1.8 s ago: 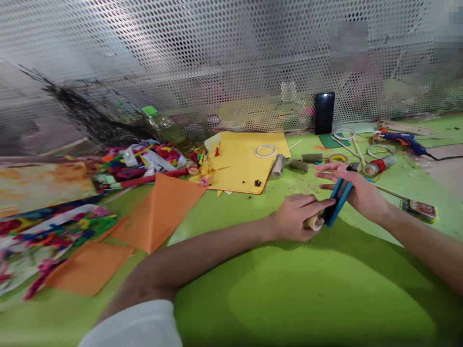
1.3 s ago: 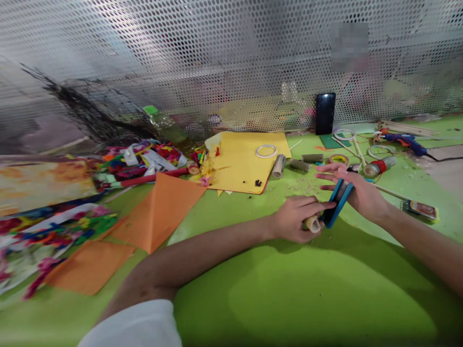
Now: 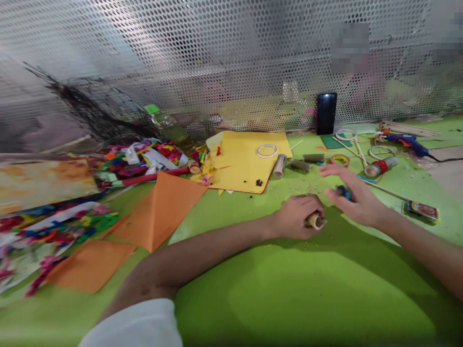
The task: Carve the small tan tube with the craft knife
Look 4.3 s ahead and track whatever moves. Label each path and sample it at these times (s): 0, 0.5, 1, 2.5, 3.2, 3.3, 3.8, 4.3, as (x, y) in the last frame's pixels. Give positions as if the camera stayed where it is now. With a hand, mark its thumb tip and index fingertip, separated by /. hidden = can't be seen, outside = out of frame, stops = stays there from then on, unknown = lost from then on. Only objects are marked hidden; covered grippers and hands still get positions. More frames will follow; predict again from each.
small tan tube: (315, 221) (314, 228) (314, 222) (305, 195) (311, 197) (312, 197) stops
blue and black craft knife: (344, 194) (346, 197) (356, 183) (345, 183) (348, 194) (347, 194) (350, 194) (346, 195)
left hand: (323, 224)/(320, 217) (326, 231)/(319, 228) (326, 228)/(319, 223) (322, 205)/(313, 195) unknown
right hand: (326, 192)/(320, 182) (322, 201)/(328, 200) (355, 152)/(346, 170) (321, 185)/(332, 188) (312, 204)/(331, 189) (311, 206)/(331, 191) (312, 204)/(331, 189) (310, 206)/(327, 191)

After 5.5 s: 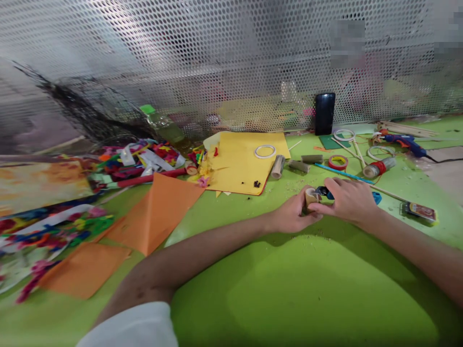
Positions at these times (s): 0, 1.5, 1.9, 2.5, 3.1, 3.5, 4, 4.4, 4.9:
small tan tube: (311, 199) (302, 197) (305, 195) (311, 192) stops
blue and black craft knife: (344, 196) (331, 194) (332, 194) (343, 194) stops
left hand: (323, 216)/(316, 204) (304, 191)/(313, 187) unknown
right hand: (310, 201)/(328, 190) (317, 196)/(323, 191) (318, 193)/(320, 187) (309, 203)/(322, 187) (311, 199)/(325, 188) stops

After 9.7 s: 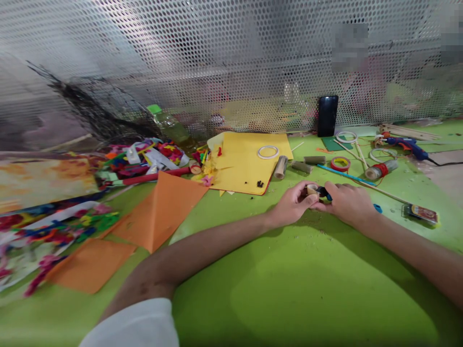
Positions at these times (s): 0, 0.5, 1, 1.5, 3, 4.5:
small tan tube: (313, 191) (311, 190) (308, 193) (304, 194) (310, 203) (311, 191)
left hand: (320, 197)/(319, 188) (319, 196)/(319, 185) (309, 185)/(318, 182) (302, 183)/(314, 179) (319, 215)/(318, 190) (315, 202)/(320, 180)
right hand: (313, 200)/(329, 194) (314, 200)/(329, 194) (314, 195)/(335, 186) (312, 199)/(332, 189) (310, 210)/(324, 196) (319, 191)/(333, 188)

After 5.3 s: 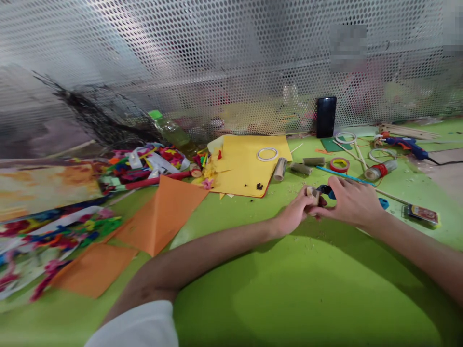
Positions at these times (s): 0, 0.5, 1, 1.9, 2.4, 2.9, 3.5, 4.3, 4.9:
small tan tube: (312, 196) (306, 192) (303, 191) (299, 188) (304, 191) (303, 190) stops
blue and black craft knife: (347, 197) (343, 189) (337, 189) (332, 194) (338, 191) (336, 194) (336, 194) (338, 195) (334, 198)
left hand: (315, 199)/(317, 197) (311, 196)/(310, 196) (308, 190)/(307, 197) (307, 187)/(307, 191) (308, 190)/(310, 197) (309, 190)/(308, 196) (308, 188)/(310, 191) (308, 189)/(308, 190) (310, 189)/(306, 185)
right hand: (312, 206)/(331, 190) (306, 201)/(323, 184) (302, 198)/(320, 186) (304, 194)/(318, 188) (305, 197)/(321, 183) (305, 196)/(319, 188) (305, 194)/(320, 188) (306, 195)/(321, 187) (307, 196)/(319, 192)

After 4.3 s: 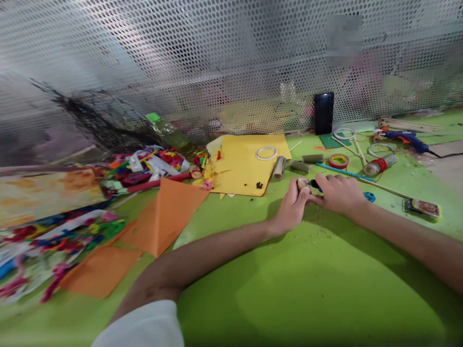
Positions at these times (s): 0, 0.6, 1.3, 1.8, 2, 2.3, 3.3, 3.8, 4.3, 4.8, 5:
small tan tube: (302, 186) (301, 185) (304, 193) (305, 196) (305, 196) (305, 195) (304, 189) (303, 188) (302, 186) (305, 190) (305, 190)
right hand: (306, 192)/(321, 184) (307, 193)/(319, 189) (303, 196)/(321, 184) (301, 198)/(322, 184) (299, 203)/(322, 185) (300, 201)/(322, 183) (304, 196)/(323, 185) stops

